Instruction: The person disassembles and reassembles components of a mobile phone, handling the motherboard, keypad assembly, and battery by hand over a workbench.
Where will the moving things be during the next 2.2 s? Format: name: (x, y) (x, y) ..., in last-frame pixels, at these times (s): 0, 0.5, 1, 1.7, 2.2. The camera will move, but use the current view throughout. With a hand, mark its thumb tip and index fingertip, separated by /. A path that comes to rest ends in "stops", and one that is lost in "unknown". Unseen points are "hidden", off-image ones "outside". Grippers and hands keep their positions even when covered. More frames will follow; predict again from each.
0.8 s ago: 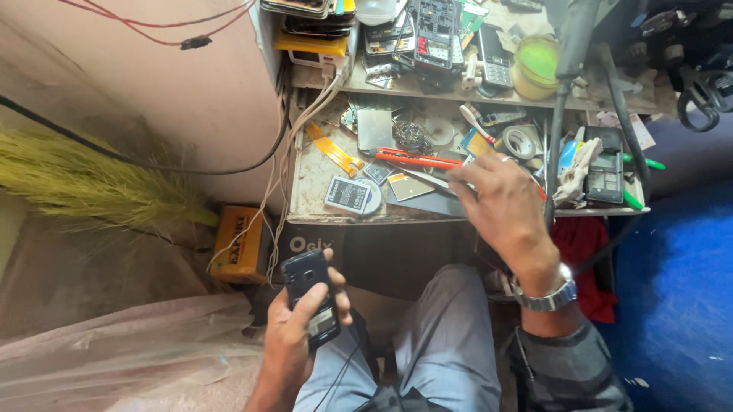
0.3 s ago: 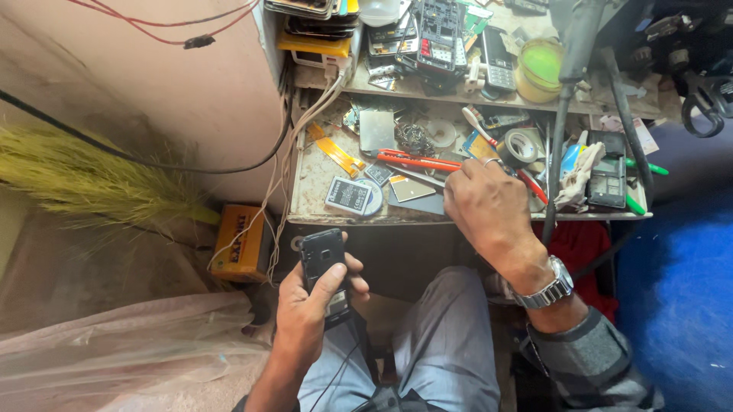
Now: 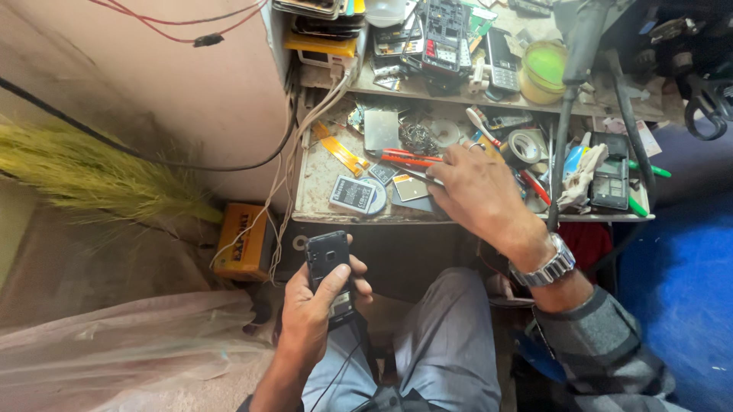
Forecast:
black mobile phone: (331, 278) (328, 282) (318, 286) (323, 293) (329, 292)
metal tweezers: (421, 176) (402, 160) (371, 173) stops
small flat beige metallic phone panel: (410, 188) (410, 188) (410, 187) (423, 142) (405, 143)
left hand: (343, 269)/(347, 245) (324, 264)/(344, 243) (318, 270)/(333, 248) (324, 277)/(337, 255) (329, 275)/(342, 255)
right hand: (432, 187)/(433, 174) (415, 176)/(424, 174) (420, 193)/(408, 169) (413, 161)/(416, 130) (395, 155)/(402, 131)

